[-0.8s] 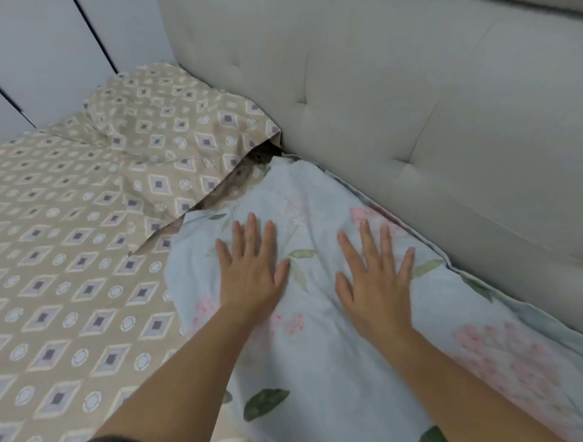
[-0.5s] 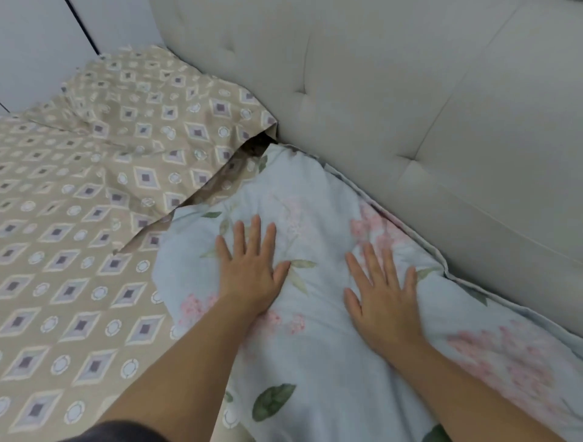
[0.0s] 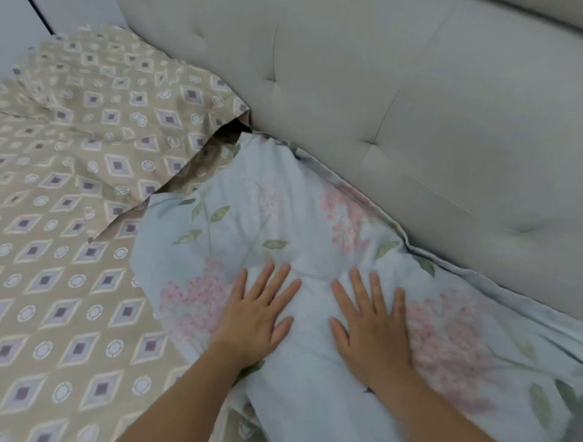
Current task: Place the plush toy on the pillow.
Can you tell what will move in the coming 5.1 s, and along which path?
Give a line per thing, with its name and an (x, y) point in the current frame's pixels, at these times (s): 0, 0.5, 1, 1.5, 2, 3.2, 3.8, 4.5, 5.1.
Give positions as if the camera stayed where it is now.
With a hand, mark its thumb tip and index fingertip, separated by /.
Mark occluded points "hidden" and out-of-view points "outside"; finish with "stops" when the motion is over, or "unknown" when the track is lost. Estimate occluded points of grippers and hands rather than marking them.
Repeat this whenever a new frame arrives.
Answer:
left hand: (295, 315)/(297, 282) (326, 339)/(325, 299) (367, 392)/(357, 324) outside unknown
right hand: (332, 316)/(337, 284) (373, 364)/(380, 326) (432, 413)/(436, 367) unknown

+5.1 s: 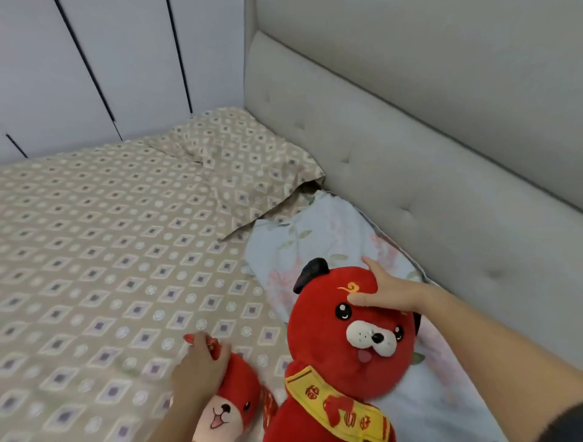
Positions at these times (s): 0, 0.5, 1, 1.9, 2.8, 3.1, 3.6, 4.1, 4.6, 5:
large red plush dog with black ears: (344, 366) (313, 330) (314, 288) (299, 241) (294, 172) (295, 181) (298, 175) stops
small red plush dog with cream face: (228, 415) (228, 367) (208, 335) (212, 307) (212, 307) (212, 307) (212, 307) (136, 382) (193, 246) (226, 214)
left hand: (229, 343)/(214, 343) (220, 336)/(198, 349) (198, 307)/(188, 336) (273, 267)/(254, 276) (267, 215)/(265, 197) (277, 232)/(270, 212) (175, 308)/(175, 297) (108, 411)/(93, 411) (186, 272)/(174, 270) (220, 239)/(206, 239)
right hand: (344, 298)/(357, 264) (305, 286)/(323, 273) (304, 239)/(313, 238) (335, 198)/(349, 207) (325, 171)/(327, 147) (337, 199)/(337, 177) (253, 287)/(259, 282) (165, 358)/(195, 335) (216, 233)/(233, 211) (240, 202)/(248, 182)

